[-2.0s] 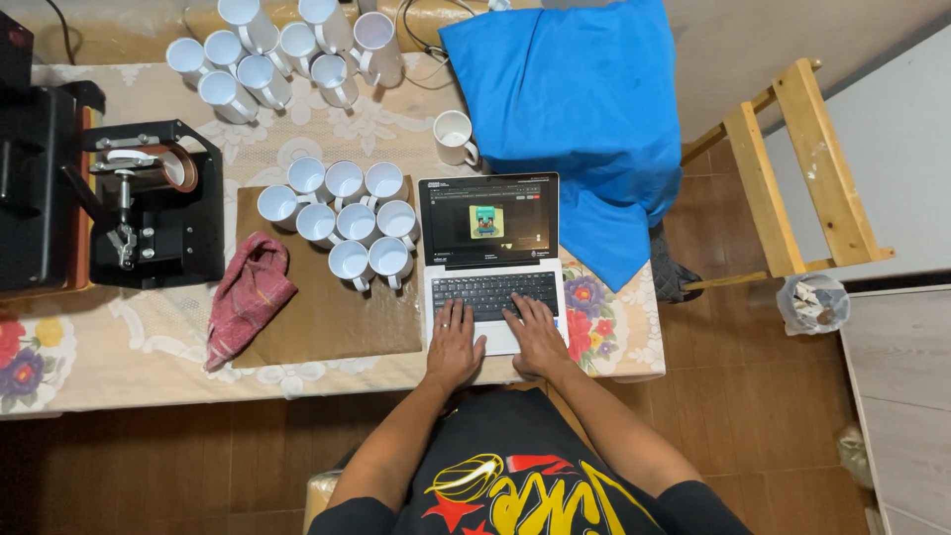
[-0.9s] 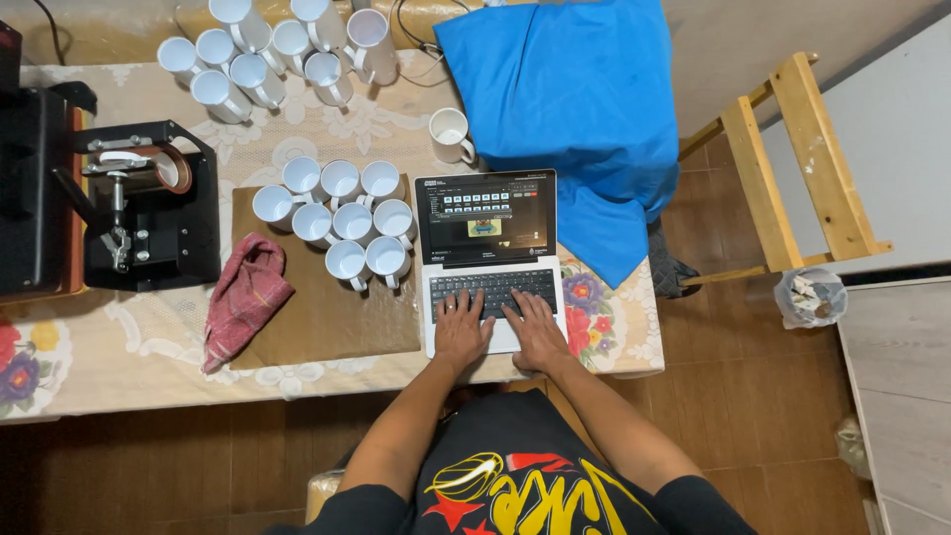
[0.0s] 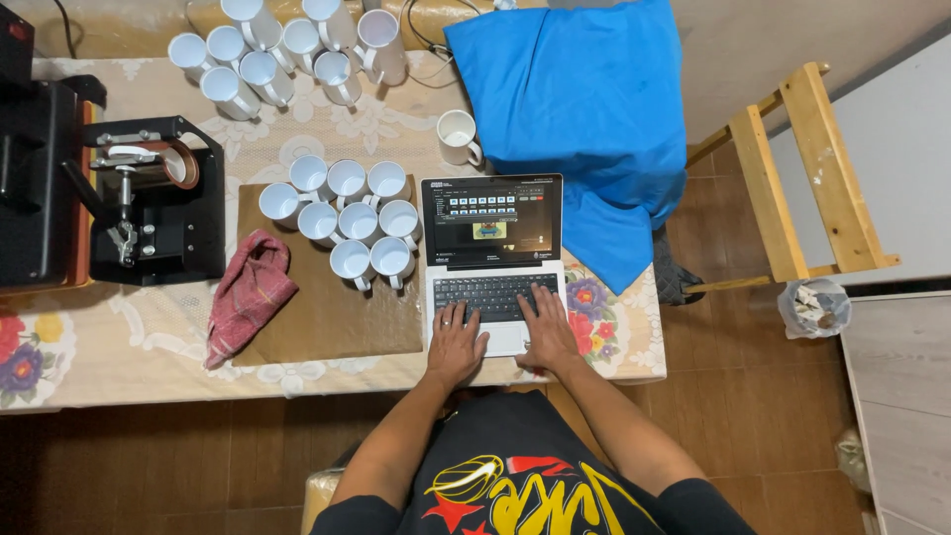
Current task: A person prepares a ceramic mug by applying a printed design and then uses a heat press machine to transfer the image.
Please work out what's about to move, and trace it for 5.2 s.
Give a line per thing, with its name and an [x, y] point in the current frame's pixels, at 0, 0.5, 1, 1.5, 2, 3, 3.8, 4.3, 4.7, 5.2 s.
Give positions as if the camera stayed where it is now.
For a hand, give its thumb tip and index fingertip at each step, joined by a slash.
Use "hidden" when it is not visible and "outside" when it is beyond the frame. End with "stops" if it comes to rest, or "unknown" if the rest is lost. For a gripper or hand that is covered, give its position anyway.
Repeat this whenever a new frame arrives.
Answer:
right hand: [516, 361]/[519, 298] [513, 360]/[531, 289] [514, 361]/[532, 290] [512, 361]/[533, 292] [516, 358]/[533, 308] [511, 360]/[519, 303] [498, 366]/[489, 345] [501, 359]/[487, 345] [503, 357]/[489, 343] [508, 354]/[497, 342]

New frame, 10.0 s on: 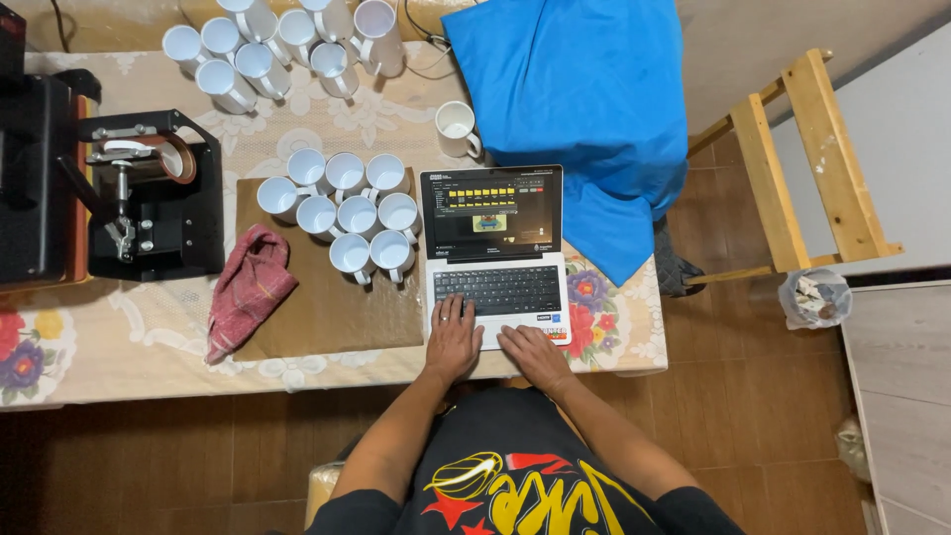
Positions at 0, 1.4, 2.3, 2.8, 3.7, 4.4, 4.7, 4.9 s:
right hand: [510, 347]/[498, 337] [509, 342]/[504, 335] [505, 346]/[497, 331] [509, 353]/[508, 301] [508, 354]/[505, 296] [508, 352]/[510, 291] [507, 353]/[512, 292] [509, 352]/[519, 289]

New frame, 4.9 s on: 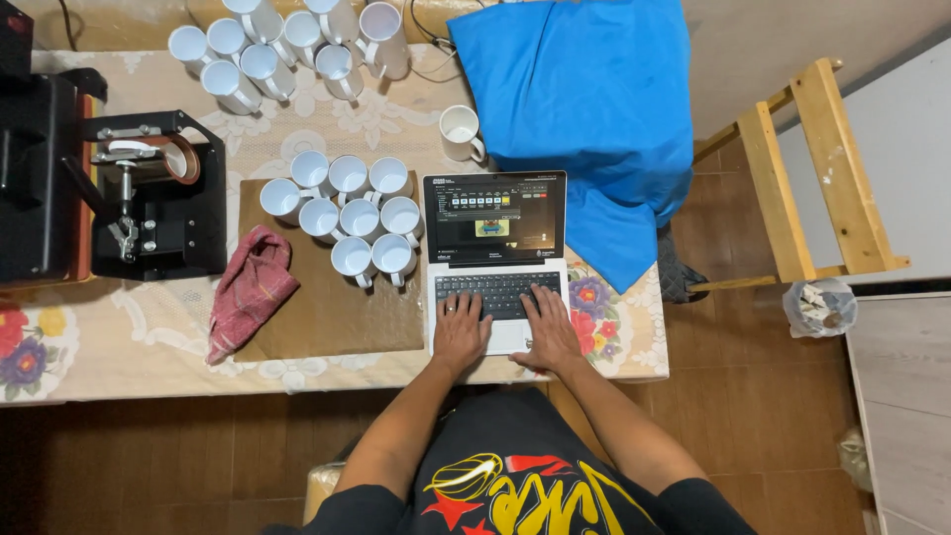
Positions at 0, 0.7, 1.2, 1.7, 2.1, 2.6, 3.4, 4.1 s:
right hand: [510, 360]/[522, 297] [509, 360]/[533, 294] [509, 359]/[533, 294] [510, 360]/[534, 297] [510, 359]/[535, 298] [510, 358]/[537, 302] [512, 355]/[541, 310] [506, 353]/[494, 338]

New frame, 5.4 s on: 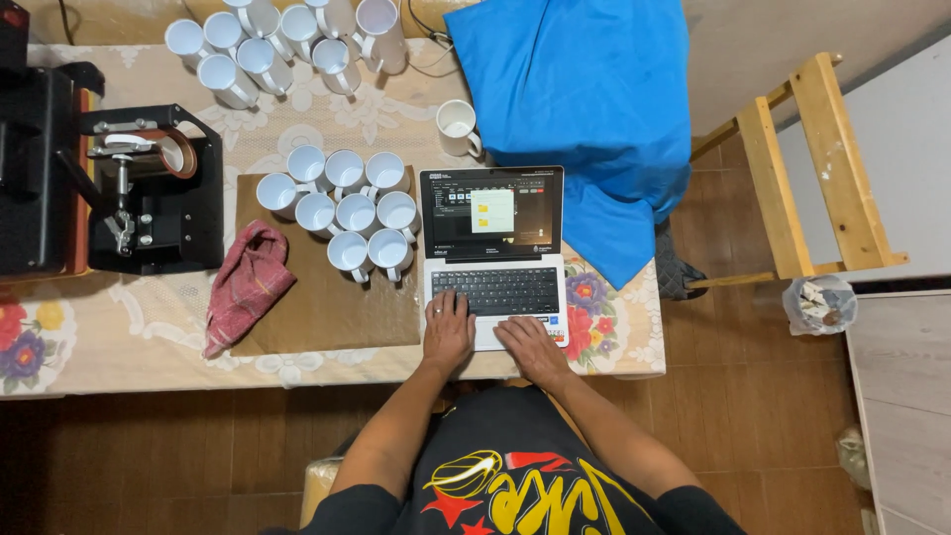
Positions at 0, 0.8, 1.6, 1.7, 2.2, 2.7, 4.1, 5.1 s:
left hand: [473, 313]/[465, 296] [470, 302]/[453, 278] [471, 307]/[455, 283] [472, 310]/[458, 287] [478, 318]/[465, 295] stops

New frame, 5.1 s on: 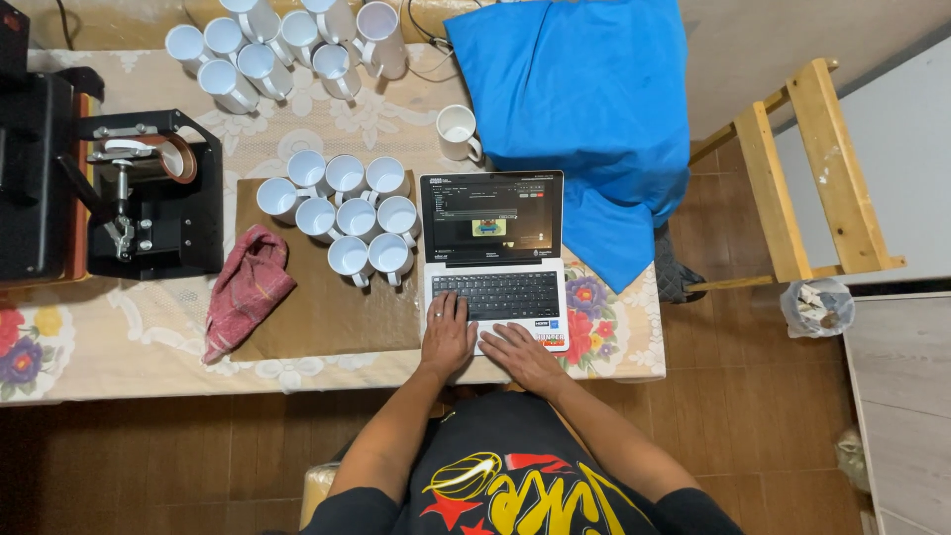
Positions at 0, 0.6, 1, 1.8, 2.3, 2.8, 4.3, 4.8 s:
right hand: [494, 360]/[475, 345] [500, 358]/[482, 342] [495, 355]/[479, 339] [501, 354]/[490, 338] [504, 353]/[492, 338] [509, 351]/[497, 330] [500, 353]/[491, 343] [498, 356]/[487, 343]

